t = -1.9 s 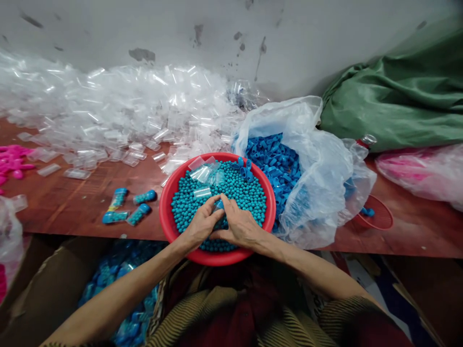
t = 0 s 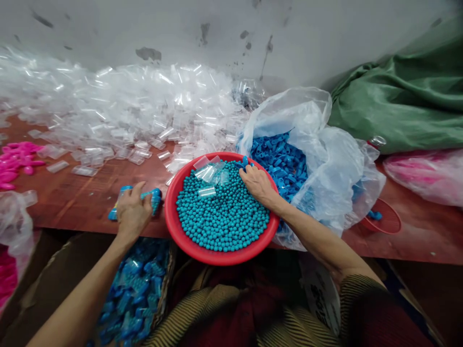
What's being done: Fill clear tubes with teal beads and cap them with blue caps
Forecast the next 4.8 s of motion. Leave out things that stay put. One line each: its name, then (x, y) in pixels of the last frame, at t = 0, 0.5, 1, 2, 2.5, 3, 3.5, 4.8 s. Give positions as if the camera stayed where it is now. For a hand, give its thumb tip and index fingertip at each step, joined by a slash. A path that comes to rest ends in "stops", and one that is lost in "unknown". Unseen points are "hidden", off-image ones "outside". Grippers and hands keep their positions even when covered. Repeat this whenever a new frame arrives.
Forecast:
clear tube with teal beads: (207, 192) (212, 193) (226, 201) (221, 199) (223, 202) (224, 202) (225, 201) (154, 195)
blue cap: (245, 162) (242, 172) (242, 188) (233, 192) (230, 195) (226, 196) (226, 195) (157, 192)
left hand: (151, 193)/(147, 184) (210, 199)/(214, 200) (240, 202)/(233, 201) (230, 197)/(226, 194) (234, 201)/(228, 189) (233, 198)/(229, 192) (232, 199)/(229, 188) (193, 193)/(194, 184)
right hand: (245, 176)/(242, 174) (244, 178)/(243, 181) (242, 191)/(241, 188) (240, 195)/(231, 189) (236, 197)/(230, 198) (235, 201)/(229, 195) (224, 211)/(222, 188) (224, 183)/(220, 179)

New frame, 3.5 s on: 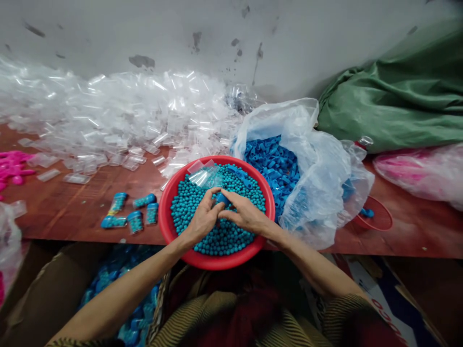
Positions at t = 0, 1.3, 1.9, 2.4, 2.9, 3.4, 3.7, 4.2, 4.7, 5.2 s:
clear tube with teal beads: (219, 204) (148, 201) (148, 205) stops
clear tube with teal beads: hidden hidden (222, 205) (228, 197) (225, 198) (224, 200) (231, 198) (210, 205) (207, 208) (214, 208)
blue cap: (221, 199) (151, 198) stops
blue cap: hidden hidden hidden hidden (232, 197) (229, 199) (228, 200) (225, 202) (233, 200) (224, 201)
left hand: (226, 203)/(223, 191) (187, 198)/(188, 189) (223, 209)/(222, 209) (241, 197)/(238, 199) (235, 199)/(231, 201) (229, 205)/(226, 202) (241, 198)/(239, 199) (218, 199)/(218, 198) (215, 204)/(215, 201) (225, 207)/(222, 202)
right hand: (219, 215)/(216, 192) (218, 187)/(215, 183) (238, 181)/(243, 176) (244, 190)/(240, 183) (236, 196)/(226, 193) (239, 187)/(233, 178) (246, 183)/(239, 173) (244, 192)/(230, 190) (237, 198)/(225, 200) (227, 207)/(227, 204)

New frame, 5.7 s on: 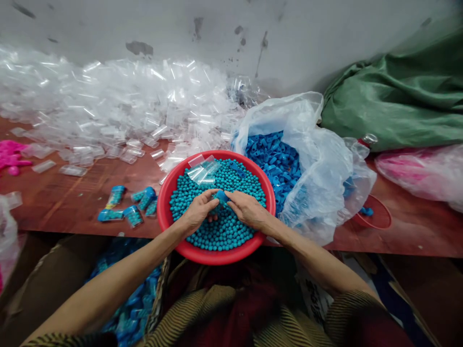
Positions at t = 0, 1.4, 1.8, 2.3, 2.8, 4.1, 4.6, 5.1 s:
clear tube with teal beads: (217, 202) (215, 201) (216, 204) (185, 200) hidden hidden hidden hidden
clear tube with teal beads: hidden hidden hidden hidden (204, 178) (213, 196) stops
blue cap: (222, 197) (217, 196) (217, 199) (191, 196) hidden hidden hidden hidden
left hand: (224, 200)/(223, 193) (221, 201)/(218, 190) (224, 200)/(224, 197) (194, 200)/(194, 191) (208, 189)/(212, 181) (202, 191)/(200, 187) (221, 199)/(210, 195) (217, 200)/(212, 200)
right hand: (229, 204)/(223, 199) (213, 213)/(211, 189) (211, 223)/(214, 190) (211, 223)/(210, 197) (235, 173)/(236, 167) (231, 192)/(232, 191) (235, 190)/(234, 189) (233, 195)/(234, 196)

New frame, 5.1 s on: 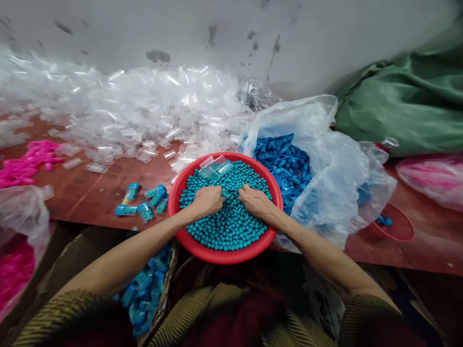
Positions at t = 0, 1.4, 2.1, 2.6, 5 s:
clear tube with teal beads: (222, 198) (229, 194) (227, 195) (229, 198) (143, 179)
blue cap: hidden (233, 188) (229, 189) (232, 193) (148, 179)
left hand: (223, 200)/(219, 199) (236, 193)/(234, 182) (232, 192)/(232, 182) (235, 199)/(235, 190) (150, 180)/(143, 167)
right hand: (240, 196)/(241, 197) (237, 190)/(227, 190) (235, 191)/(225, 190) (237, 191)/(239, 178) (279, 191)/(287, 167)

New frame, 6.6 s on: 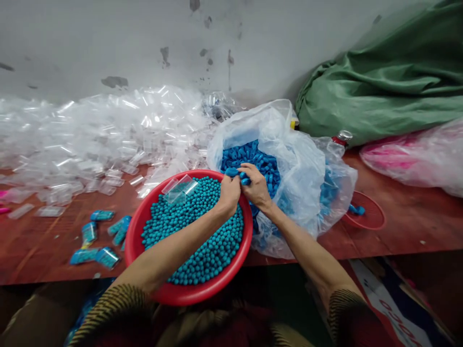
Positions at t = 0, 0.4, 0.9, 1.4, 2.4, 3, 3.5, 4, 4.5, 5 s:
clear tube with teal beads: hidden hidden (170, 188) (188, 211) (196, 220) (201, 219) (210, 214) (201, 215) (196, 215) (201, 213)
handful of blue caps: (238, 175) (207, 209) stops
blue cap: hidden hidden hidden (202, 210) (201, 219) (206, 219) (213, 210) (209, 208) (204, 206) (208, 203)
left hand: (242, 174)/(244, 172) (208, 212)/(211, 207) (180, 202)/(180, 191) (186, 214)/(190, 204) (191, 226)/(195, 216) (203, 221)/(199, 219) (206, 221)/(207, 224) (207, 216)/(204, 218) (200, 216)/(198, 221) (209, 214)/(204, 215)
right hand: (240, 178)/(235, 170) (221, 204)/(209, 196) (204, 200)/(202, 199) (205, 214)/(204, 209) (204, 223)/(203, 220) (213, 223)/(213, 226) (220, 211)/(218, 210) (211, 209)/(206, 206) (207, 206)/(204, 203) (212, 207)/(209, 202)

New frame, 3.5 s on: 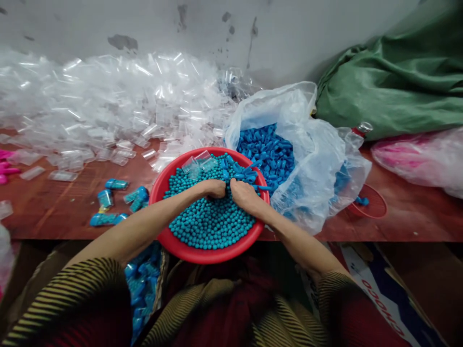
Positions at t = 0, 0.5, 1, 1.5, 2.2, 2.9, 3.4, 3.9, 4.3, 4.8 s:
clear tube with teal beads: (224, 191) (218, 190) (215, 189) (219, 188) (214, 194) (212, 195) (209, 197) (211, 202) (210, 198) (209, 203)
blue cap: (229, 187) (226, 185) (222, 182) (225, 180) (218, 187) (216, 188) (212, 191) (218, 195) (214, 194) (211, 198)
left hand: (221, 197)/(221, 200) (224, 192)/(220, 194) (219, 190)/(216, 195) (228, 190)/(221, 191) (222, 195)/(220, 193) (219, 195)/(217, 180) (216, 196)/(215, 187) (216, 203)/(217, 194) (218, 203)/(216, 185) (217, 201)/(215, 194)
right hand: (236, 188)/(232, 188) (228, 185)/(222, 183) (225, 182)/(222, 179) (229, 184)/(226, 179) (222, 188)/(218, 187) (221, 188)/(215, 188) (220, 198)/(212, 191) (224, 200)/(223, 188) (214, 206)/(209, 189) (206, 220)/(209, 194)

